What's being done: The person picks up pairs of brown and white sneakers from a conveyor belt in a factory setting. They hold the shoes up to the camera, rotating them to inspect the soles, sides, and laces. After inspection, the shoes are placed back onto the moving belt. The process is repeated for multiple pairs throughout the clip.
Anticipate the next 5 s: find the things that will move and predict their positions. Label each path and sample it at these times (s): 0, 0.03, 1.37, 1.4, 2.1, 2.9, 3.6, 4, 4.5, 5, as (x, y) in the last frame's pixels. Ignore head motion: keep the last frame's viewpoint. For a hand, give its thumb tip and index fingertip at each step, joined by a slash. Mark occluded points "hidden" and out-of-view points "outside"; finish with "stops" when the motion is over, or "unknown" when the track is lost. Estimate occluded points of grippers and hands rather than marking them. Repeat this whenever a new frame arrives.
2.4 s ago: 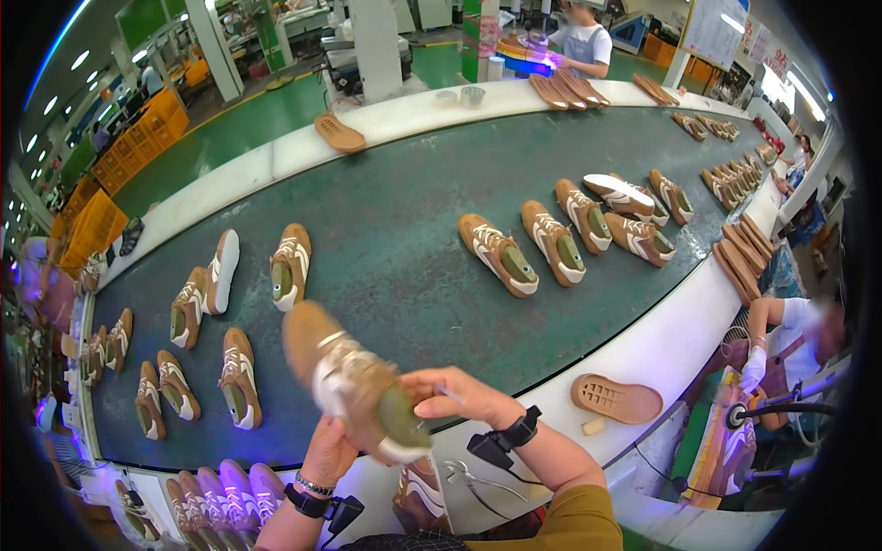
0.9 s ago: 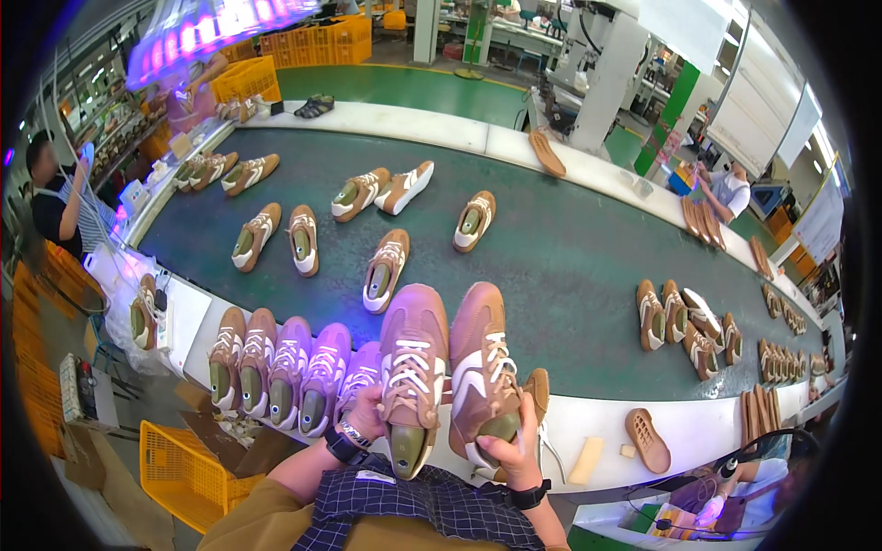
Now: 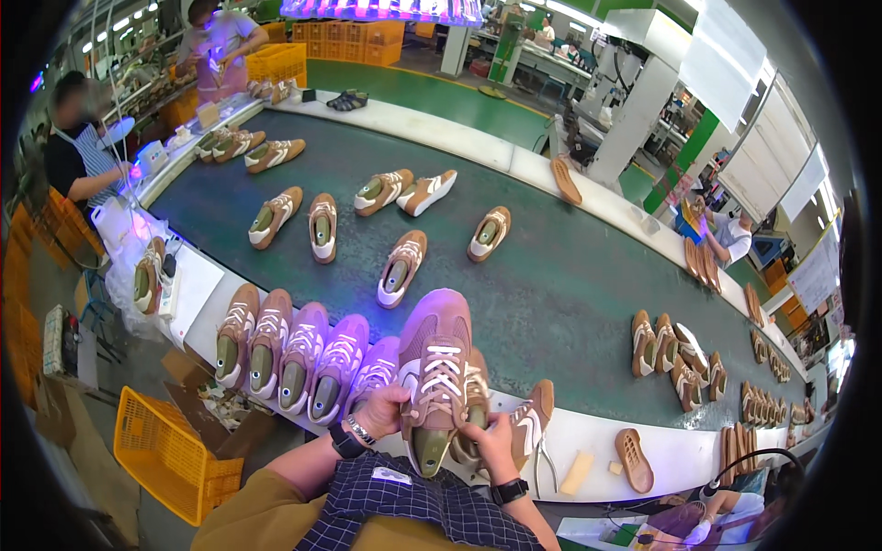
brown and white sneaker: (473, 399) (471, 403) (508, 387) stops
brown and white sneaker: (434, 379) (434, 380) (470, 405) (470, 405) (461, 414) (470, 417) (472, 410) (475, 411) (475, 422) (479, 403)
left hand: (408, 391)/(434, 379) (407, 392)/(434, 382) (472, 401)/(471, 368) (473, 402)/(471, 369) (468, 406)/(463, 381) (477, 412)/(473, 384) (447, 367)/(456, 360) (459, 355)/(476, 357) (475, 382)/(478, 369) (444, 352)/(478, 352)
right hand: (464, 425)/(487, 418) (465, 425)/(487, 419) (493, 391)/(474, 368) (493, 392)/(474, 369) (487, 391)/(467, 383) (494, 391)/(473, 384) (518, 370)/(483, 363) (515, 386)/(484, 374) (504, 397)/(483, 394) (529, 369)/(496, 362)

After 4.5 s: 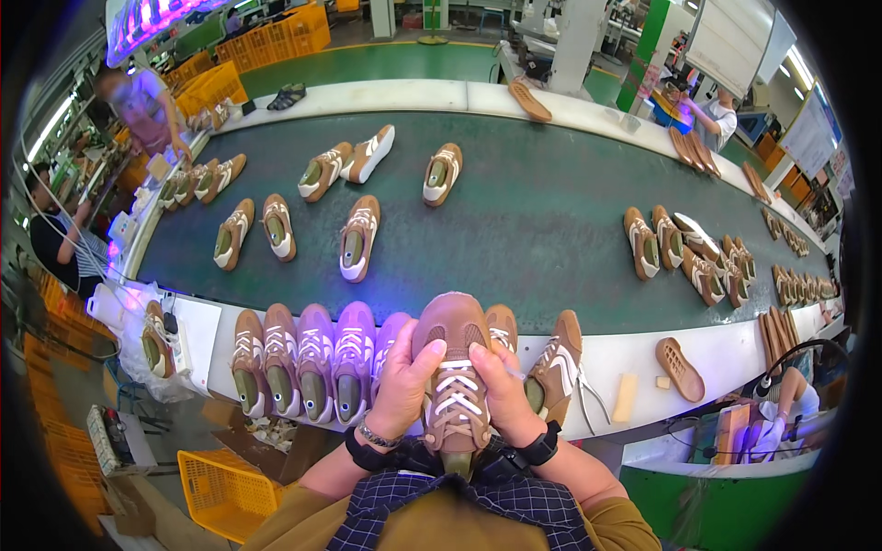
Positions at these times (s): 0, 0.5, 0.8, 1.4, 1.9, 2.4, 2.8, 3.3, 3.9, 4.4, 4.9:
brown and white sneaker: (500, 337) (500, 337) (500, 337) (465, 363) (470, 363) (504, 338) (546, 341) (563, 336) (564, 337) (573, 337) (571, 332)
brown and white sneaker: (453, 382) (457, 358) (450, 360) (422, 360) (401, 362) (425, 339) (433, 334) (431, 335) (440, 339) (428, 337) (433, 332)
left hand: (438, 341)/(442, 324) (400, 317)/(443, 305) (414, 361)/(458, 356) (392, 361)/(426, 351) (370, 360)/(405, 352) (411, 365)/(427, 344) (405, 324)/(436, 311) (403, 335)/(412, 313) (411, 341)/(419, 323) (412, 338)/(411, 317) (414, 329)/(422, 312)
right hand: (475, 348)/(457, 349) (500, 309)/(464, 311) (509, 323)/(504, 309) (448, 385)/(469, 350) (473, 377)/(476, 364) (540, 370)/(509, 331) (565, 343)/(537, 326) (590, 333)/(567, 317) (586, 334)/(566, 320) (588, 338)/(571, 320) (590, 331)/(569, 315)

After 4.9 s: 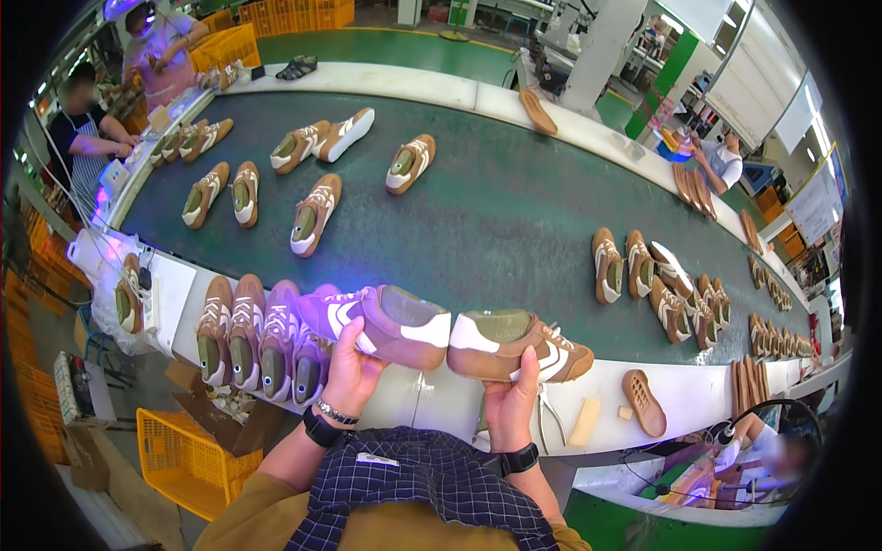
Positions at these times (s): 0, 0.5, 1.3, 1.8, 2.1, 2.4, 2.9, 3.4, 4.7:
brown and white sneaker: (517, 349) (513, 348) (517, 351) (536, 355) (539, 357) (516, 366) (487, 373) (459, 181) (459, 181)
brown and white sneaker: (379, 325) (393, 322) (399, 324) (388, 318) (392, 318) (410, 310) (399, 274) (407, 250) (402, 249)
brown and white sneaker: (359, 357) (359, 357) (359, 357) (359, 357) (359, 357) (359, 357) (359, 357) (359, 357) (384, 367)
brown and white sneaker: (608, 264) (608, 264) (608, 264) (608, 264) (608, 264) (608, 264) (608, 264) (608, 264) (550, 326)
left hand: (360, 319)/(372, 304) (366, 316)/(378, 303) (374, 319)/(386, 308) (376, 321)/(378, 297) (379, 324)/(380, 298) (387, 301)/(414, 294) (410, 286)/(384, 261) (404, 259)/(390, 243) (395, 411)/(361, 369)
right hand: (535, 350)/(519, 331) (535, 348)/(516, 333) (538, 354)/(521, 338) (552, 362)/(540, 338) (555, 365)/(544, 342) (544, 372)/(521, 343) (519, 363)/(495, 357) (497, 212)/(484, 220) (578, 350)/(545, 327)

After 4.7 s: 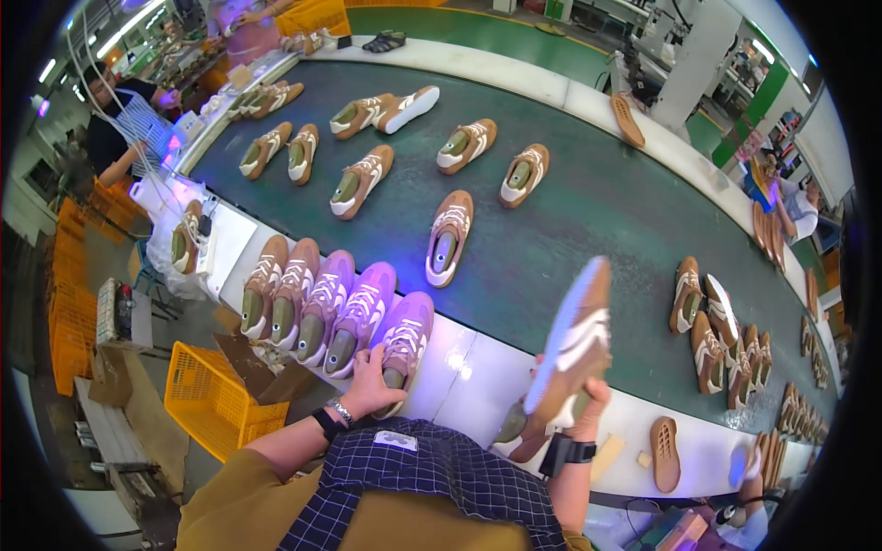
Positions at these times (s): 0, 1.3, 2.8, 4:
brown and white sneaker: (404, 347) (455, 312) (447, 342) (445, 340)
brown and white sneaker: (572, 344) (524, 336) (512, 371) (520, 377)
left hand: (399, 393)/(377, 343) (409, 318)/(442, 284) (414, 316)/(453, 316) (432, 337)/(454, 334)
right hand: (595, 379)/(571, 345) (569, 388)/(550, 341) (504, 438)/(537, 361) (525, 393)/(510, 381)

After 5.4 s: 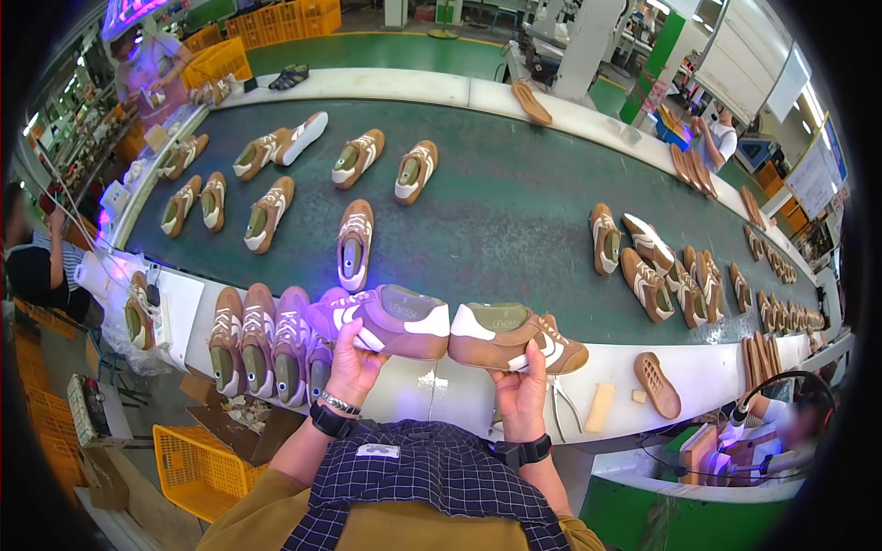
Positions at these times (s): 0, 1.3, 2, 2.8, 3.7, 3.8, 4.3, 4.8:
brown and white sneaker: (383, 322) (388, 320) (377, 324) (426, 367) stops
brown and white sneaker: (513, 339) (516, 338) (530, 343) (482, 379) (477, 385) (478, 385) (501, 364) (515, 338)
brown and white sneaker: (325, 351) (325, 351) (325, 351) (325, 351) (344, 345) (371, 354) (360, 340) (373, 321)
left hand: (359, 319)/(371, 307) (363, 319)/(375, 308) (363, 323)/(367, 304) (406, 367)/(427, 368) (376, 384)/(349, 357) (374, 371)/(349, 353) (348, 336)/(365, 330) (365, 324)/(380, 312)
right hand: (535, 344)/(523, 329) (536, 344)/(523, 328) (540, 351)/(535, 332) (502, 364)/(479, 362) (495, 372)/(474, 364) (497, 373)/(476, 364) (516, 364)/(499, 344) (536, 343)/(523, 324)

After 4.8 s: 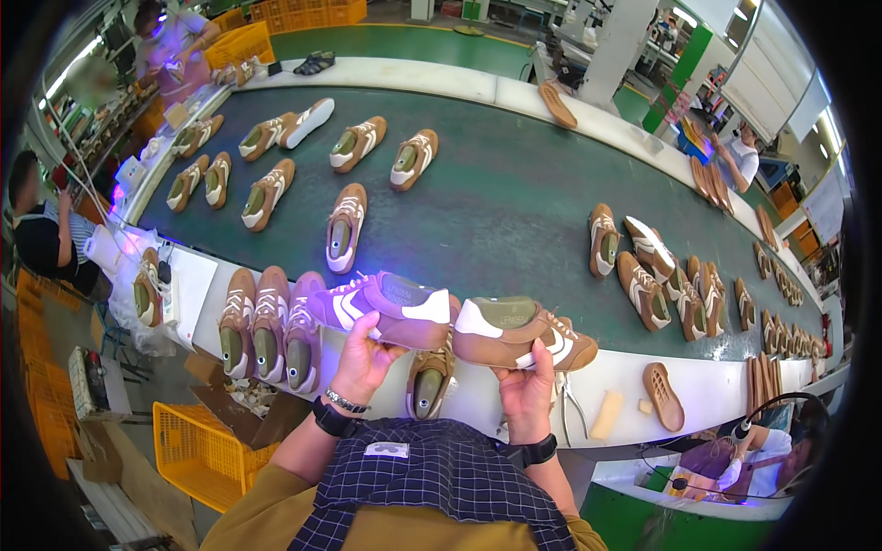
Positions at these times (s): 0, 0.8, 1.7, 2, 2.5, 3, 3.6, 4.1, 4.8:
brown and white sneaker: (521, 335) (522, 339) (517, 350) (515, 373) stops
brown and white sneaker: (382, 310) (394, 317) (391, 323) (402, 331) (419, 340) (416, 344) (475, 339) (469, 346) (447, 341)
brown and white sneaker: (552, 363) (552, 363) (552, 363) (552, 363) (544, 376) (544, 375) (542, 353) (533, 352) (555, 364)
left hand: (374, 312)/(390, 301) (385, 318)/(398, 308) (377, 327)/(390, 310) (385, 336)/(404, 316) (392, 352)/(416, 331) (394, 362)/(416, 342) (434, 353)/(474, 333) (428, 364)/(475, 342) (413, 356)/(442, 329)
right hand: (540, 342)/(530, 322) (542, 347)/(530, 329) (534, 347)/(519, 335) (560, 370)/(556, 372) (544, 381)/(559, 372) (548, 382)/(543, 374) (573, 376)/(538, 350) (561, 379)/(523, 356) (568, 361)/(549, 353)

